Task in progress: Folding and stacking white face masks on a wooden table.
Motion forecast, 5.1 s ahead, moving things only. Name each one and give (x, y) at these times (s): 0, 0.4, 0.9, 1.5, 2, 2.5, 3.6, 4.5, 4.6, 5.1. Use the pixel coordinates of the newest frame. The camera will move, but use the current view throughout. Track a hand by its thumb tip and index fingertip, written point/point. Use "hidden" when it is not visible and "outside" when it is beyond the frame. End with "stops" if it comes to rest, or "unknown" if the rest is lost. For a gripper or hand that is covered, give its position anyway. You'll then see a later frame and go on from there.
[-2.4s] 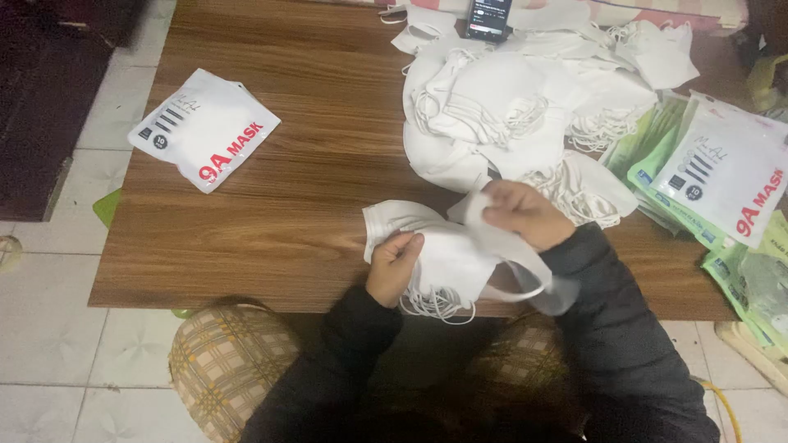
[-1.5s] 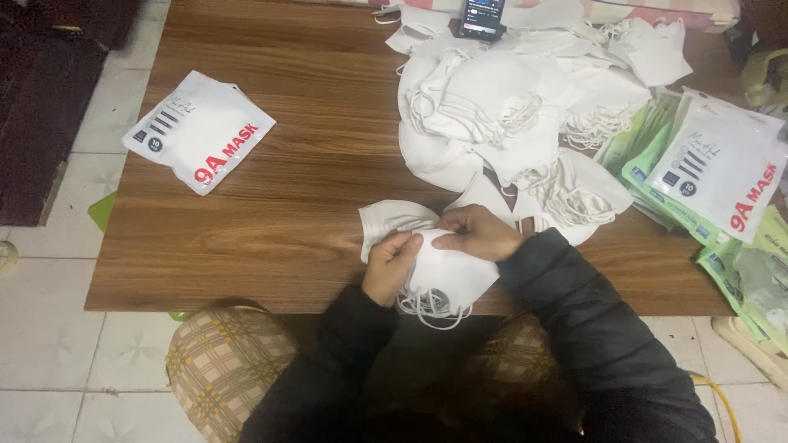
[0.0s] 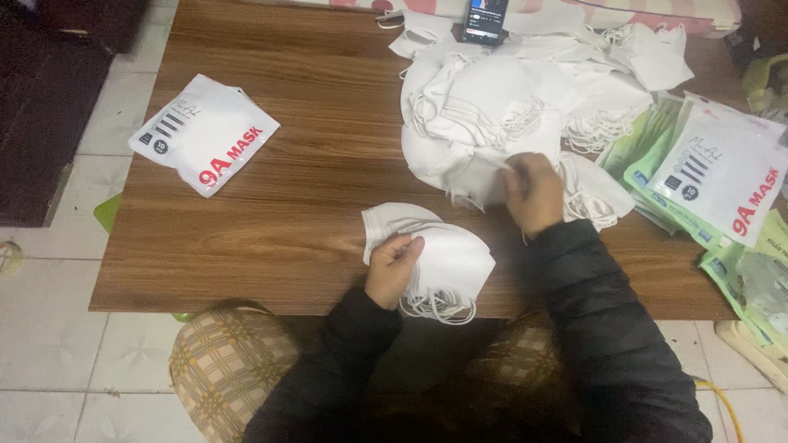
stack of folded white masks: (448, 265) (442, 274) (447, 271) (449, 272) (448, 270) (447, 269) (370, 225) (420, 247) stops
bundle of white masks: (393, 221) (393, 221) (393, 221) (393, 221) (393, 221) (393, 221) (449, 232) (503, 185) stops
white face mask: (478, 180) (475, 237) (464, 266) (459, 267) (462, 265) (457, 264) hidden hidden hidden hidden
white face mask: hidden hidden hidden hidden hidden hidden hidden hidden (511, 206) (479, 241)
left hand: (421, 240)/(423, 238) (418, 241)/(422, 241) (414, 234)/(422, 235) (414, 236)/(425, 236) (416, 238)/(426, 239) (424, 245)/(423, 242) (327, 215)/(331, 207) (394, 228)/(396, 222) (393, 229)/(396, 223) (401, 229)/(404, 223)
right hand: (505, 168)/(506, 167) (488, 201)/(485, 186) (457, 238)/(452, 229) (450, 239)/(447, 231) (452, 232)/(453, 231) (446, 226)/(445, 224) (448, 219)/(468, 178) (510, 197)/(522, 172) (515, 191)/(523, 171) (460, 222)/(464, 211)

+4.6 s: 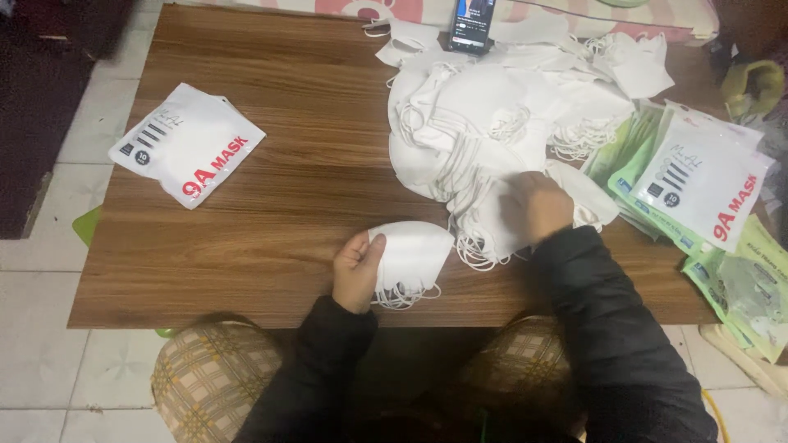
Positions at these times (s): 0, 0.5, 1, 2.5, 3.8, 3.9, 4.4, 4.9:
stack of folded white masks: (409, 256) (404, 257) (405, 261) (414, 261) (405, 258) (424, 268) (428, 274) (428, 274)
white face mask: (499, 212) (466, 249) (452, 304) hidden hidden hidden hidden hidden
white face mask: hidden hidden hidden hidden (448, 267) (439, 273) stops
left hand: (382, 237)/(384, 230) (390, 237)/(392, 230) (401, 243)/(405, 234) (386, 243)/(387, 226) (393, 242)/(397, 232) (397, 243)/(400, 233) (395, 241)/(409, 233) (412, 252)/(415, 235)
right hand: (503, 197)/(510, 178) (448, 230)/(451, 219) (428, 263)/(425, 258) (440, 222)/(441, 204) (440, 237)/(444, 228) (430, 246)/(434, 237) (423, 250)/(426, 244) (424, 250)/(426, 244)

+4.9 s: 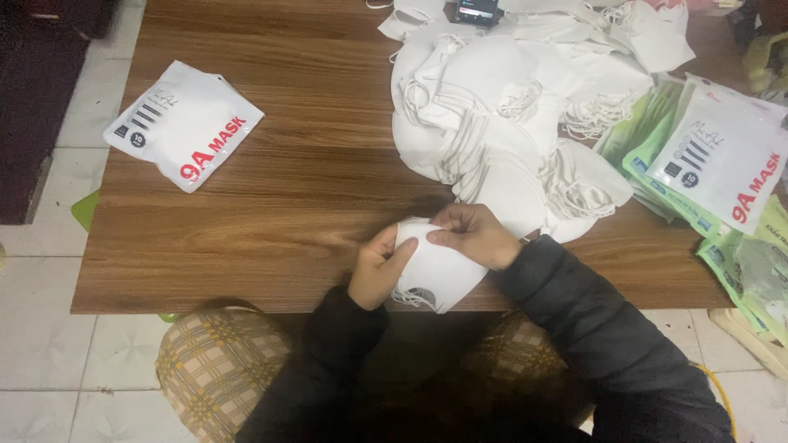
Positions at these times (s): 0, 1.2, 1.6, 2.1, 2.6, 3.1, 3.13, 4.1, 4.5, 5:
stack of folded white masks: (433, 262) (424, 252) (421, 250) (422, 250) (423, 250) (412, 248) (410, 249) (428, 263) (427, 255) (427, 254)
white face mask: hidden (499, 196) (500, 193) (500, 192) (500, 187) (473, 238) (469, 249) (435, 263) hidden hidden
left hand: (416, 239)/(420, 222) (401, 230)/(406, 219) (398, 228)/(402, 215) (399, 229)/(402, 217) (399, 229)/(402, 215) (397, 229)/(400, 216) (399, 230)/(402, 216) (404, 228)/(419, 224) (401, 228)/(409, 221) (402, 228)/(408, 219)
right hand: (429, 237)/(432, 230) (507, 192)/(512, 179) (518, 169)/(524, 157) (529, 164)/(528, 156) (531, 158)/(537, 160) (467, 189)/(462, 177) (464, 199)/(458, 189) (427, 230)/(426, 225) (482, 187)/(482, 181) (501, 190)/(527, 148)

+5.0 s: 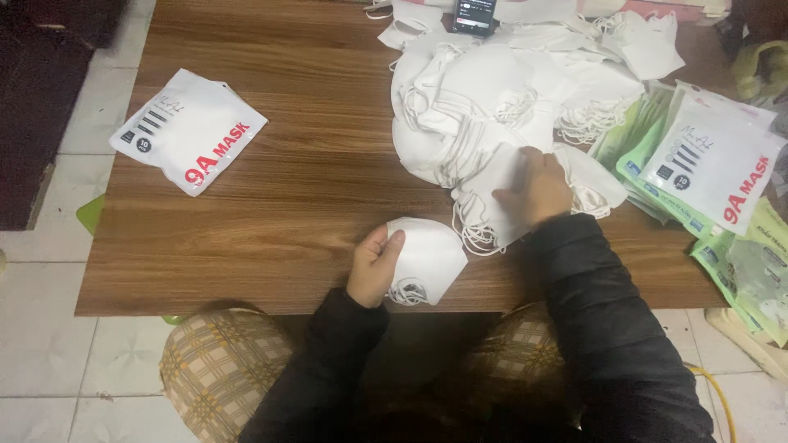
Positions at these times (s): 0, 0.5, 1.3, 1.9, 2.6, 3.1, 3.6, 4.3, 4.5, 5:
white face mask: (494, 191) (492, 195) (442, 266) hidden hidden hidden hidden hidden hidden hidden
white face mask: hidden hidden hidden (495, 196) (494, 196) (491, 194) (451, 265) (444, 265) (444, 263) hidden
left hand: (402, 230)/(408, 222) (393, 232)/(385, 211) (403, 237)/(406, 232) (400, 234)/(402, 235) (403, 234)/(403, 233) (401, 235)/(401, 232) (405, 235)/(410, 230) (411, 238)/(416, 237) (410, 239)/(415, 236) (406, 238)/(411, 233)
right hand: (498, 194)/(522, 152) (511, 166)/(512, 161) (426, 238)/(429, 229) (503, 194)/(514, 167) (501, 192)/(508, 172) (510, 166)/(517, 163) (438, 234)/(439, 227) (431, 234)/(433, 228) (434, 227)/(435, 220) (500, 197)/(513, 170)

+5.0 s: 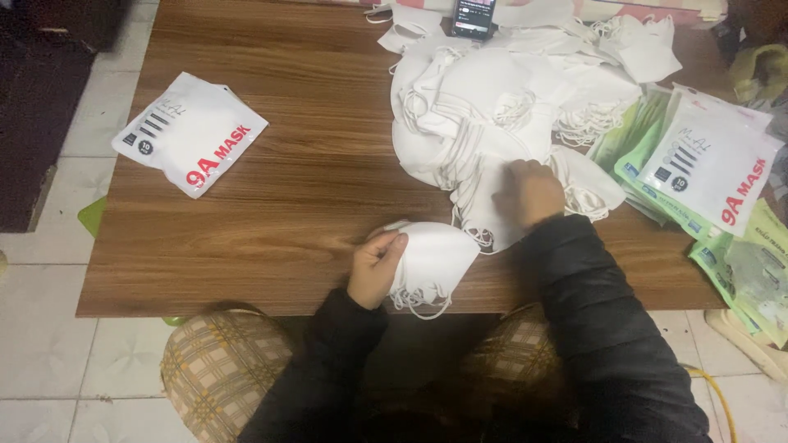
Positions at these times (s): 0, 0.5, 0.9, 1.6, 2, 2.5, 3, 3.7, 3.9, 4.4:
white face mask: (490, 199) (491, 199) (491, 193) (445, 260) (444, 262) (440, 263) (433, 266) (442, 265) (439, 264) (434, 267)
right hand: (498, 198)/(510, 171) (495, 197)/(500, 183) (508, 170)/(521, 146) (433, 232)/(433, 227) (430, 237)/(433, 231) (426, 238)/(429, 229) (420, 246)/(420, 228) (432, 229)/(429, 223) (426, 232)/(427, 223) (417, 238)/(420, 230)

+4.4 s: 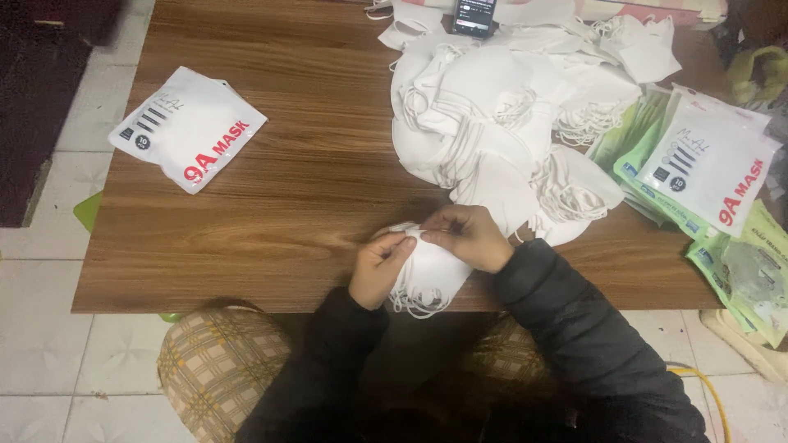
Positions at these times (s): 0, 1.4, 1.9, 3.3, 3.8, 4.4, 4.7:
stack of folded white masks: (428, 266) (426, 254) (427, 255) (426, 251) (422, 247) (432, 258) (433, 260)
white face mask: hidden (502, 169) (443, 254) hidden hidden hidden hidden
white face mask: hidden hidden hidden (489, 188) (485, 181) (444, 258) (444, 261)
left hand: (414, 241)/(417, 238) (400, 232)/(399, 225) (400, 228)/(403, 222) (403, 231)/(406, 223) (397, 226)/(399, 218) (409, 233)/(410, 222) (413, 236)/(416, 227)
right hand: (418, 237)/(421, 229) (513, 161)/(521, 144) (432, 229)/(431, 220) (496, 183)/(499, 170) (496, 159)/(505, 154) (431, 234)/(434, 230) (428, 237)/(433, 233)

